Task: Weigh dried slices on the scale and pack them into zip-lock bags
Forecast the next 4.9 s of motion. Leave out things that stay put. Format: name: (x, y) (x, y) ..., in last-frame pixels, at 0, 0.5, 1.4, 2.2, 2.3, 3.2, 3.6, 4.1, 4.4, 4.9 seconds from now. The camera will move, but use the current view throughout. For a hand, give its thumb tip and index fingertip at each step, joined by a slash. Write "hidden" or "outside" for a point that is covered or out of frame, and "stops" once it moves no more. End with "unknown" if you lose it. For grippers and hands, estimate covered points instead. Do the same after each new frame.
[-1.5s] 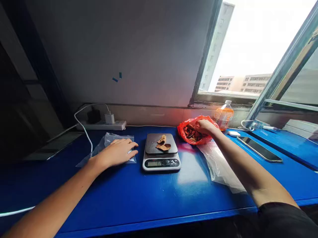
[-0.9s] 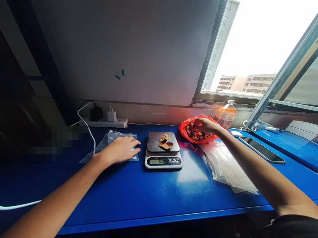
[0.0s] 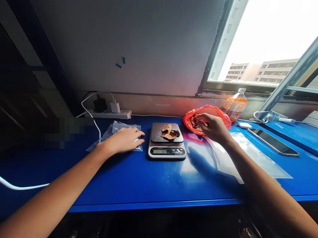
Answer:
clear zip-lock bag: hidden hidden hidden (235, 153) (236, 153) (184, 169) (139, 183) (134, 187) (132, 186) (135, 179)
left hand: (144, 140)/(144, 135) (144, 140)/(145, 135) (143, 141)/(144, 136) (139, 137)/(141, 132) (139, 137)/(141, 132) (140, 137)/(142, 133) (135, 117)/(141, 120) (155, 143)/(156, 143) (155, 150)/(157, 148) (157, 146)/(156, 151)
right hand: (200, 123)/(195, 121) (212, 120)/(210, 119) (207, 126)/(207, 127) (231, 139)/(223, 137) (232, 139)/(226, 138) unknown

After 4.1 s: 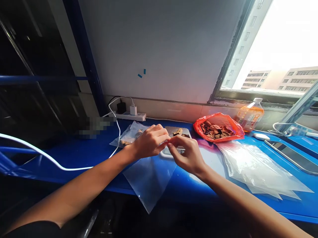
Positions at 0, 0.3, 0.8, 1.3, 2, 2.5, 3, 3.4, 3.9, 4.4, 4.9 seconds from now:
clear zip-lock bag: (149, 176) (147, 176) (150, 170) (155, 175) (148, 153) (145, 149) (143, 149) (145, 148) (145, 151) (160, 150) (160, 144)
bunch of tan dried slices: (178, 132) (178, 132) (178, 132) (178, 132) (178, 132) (178, 132) (178, 137) (178, 129) (156, 137) (157, 148) (153, 157)
dark curled dried slice: (185, 136) (185, 136) (185, 136) (185, 136) (185, 136) (184, 136) (184, 137) (181, 131) (175, 138) (167, 148) (161, 154)
left hand: (168, 142)/(168, 143) (167, 148)/(169, 147) (169, 145)/(168, 149) (167, 146)/(167, 147) (164, 140)/(163, 139) (163, 153)/(170, 121) (161, 152)/(168, 122) (162, 150)/(167, 121) (166, 147)/(165, 117) (161, 124)/(159, 117) (156, 122)/(155, 119)
right hand: (169, 145)/(168, 147) (171, 147)/(170, 148) (173, 148)/(175, 143) (171, 145)/(176, 152) (161, 164)/(166, 167) (177, 138)/(176, 128) (181, 136)/(175, 135) (182, 130)/(176, 131) (164, 133)/(160, 125) (177, 133)/(180, 138) (180, 129)/(185, 124)

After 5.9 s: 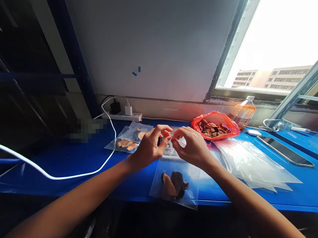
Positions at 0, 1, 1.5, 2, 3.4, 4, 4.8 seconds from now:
clear zip-lock bag: (176, 174) (141, 124) (137, 138) (139, 140) stops
bunch of tan dried slices: (169, 186) (139, 139) (134, 146) (136, 151) (129, 151) stops
dark curled dried slice: (179, 183) (146, 136) (141, 142) (143, 147) hidden hidden hidden
large curled tan dried slice: hidden hidden hidden (211, 115) (176, 137) stops
left hand: (170, 138)/(171, 133) (126, 105)/(127, 104) (127, 115)/(128, 113) (133, 117)/(134, 118) (148, 137)/(148, 133) (148, 138)/(149, 134) (156, 131)/(157, 126)
right hand: (173, 140)/(174, 142) (201, 116)/(202, 120) (211, 123)/(211, 125) (210, 117)/(209, 118) unknown

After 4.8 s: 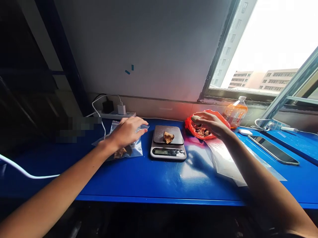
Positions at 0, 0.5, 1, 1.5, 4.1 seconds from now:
small tan dried slice: hidden hidden hidden (201, 121) (175, 133)
left hand: (148, 131)/(149, 126) (164, 135)/(165, 134) (168, 136)/(170, 132) (154, 129)/(155, 125) (154, 132)/(155, 130)

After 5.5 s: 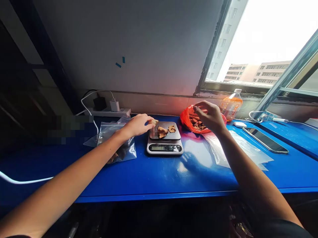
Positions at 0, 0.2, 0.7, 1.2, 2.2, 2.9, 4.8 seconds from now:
left hand: (153, 125)/(154, 125) (158, 127)/(160, 124) (135, 133)/(138, 127) (135, 134)/(136, 129) (145, 131)/(147, 127) (142, 131)/(145, 128) (145, 138)/(147, 135)
right hand: (194, 108)/(193, 110) (202, 109)/(202, 111) (220, 125)/(220, 122) (218, 137)/(216, 129) (237, 131)/(248, 125) (197, 123)/(194, 125) (209, 119)/(203, 114)

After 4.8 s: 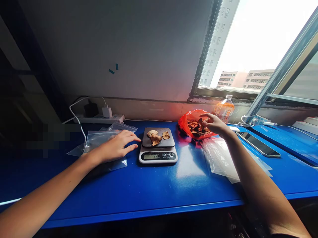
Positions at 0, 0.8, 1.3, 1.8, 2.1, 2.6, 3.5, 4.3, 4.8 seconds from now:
dark brown dried slice: hidden (166, 133) (165, 138) (165, 138) (165, 138) (165, 138) (176, 126) hidden hidden
left hand: (138, 146)/(141, 143) (135, 142)/(138, 138) (135, 144)/(138, 140) (137, 146)/(140, 142) (135, 144)/(138, 140) (135, 143)/(138, 139) (136, 142)/(139, 138) (126, 141)/(133, 137) (124, 144)/(133, 138)
right hand: (203, 124)/(198, 120) (167, 137)/(164, 134) (198, 122)/(195, 121) unknown

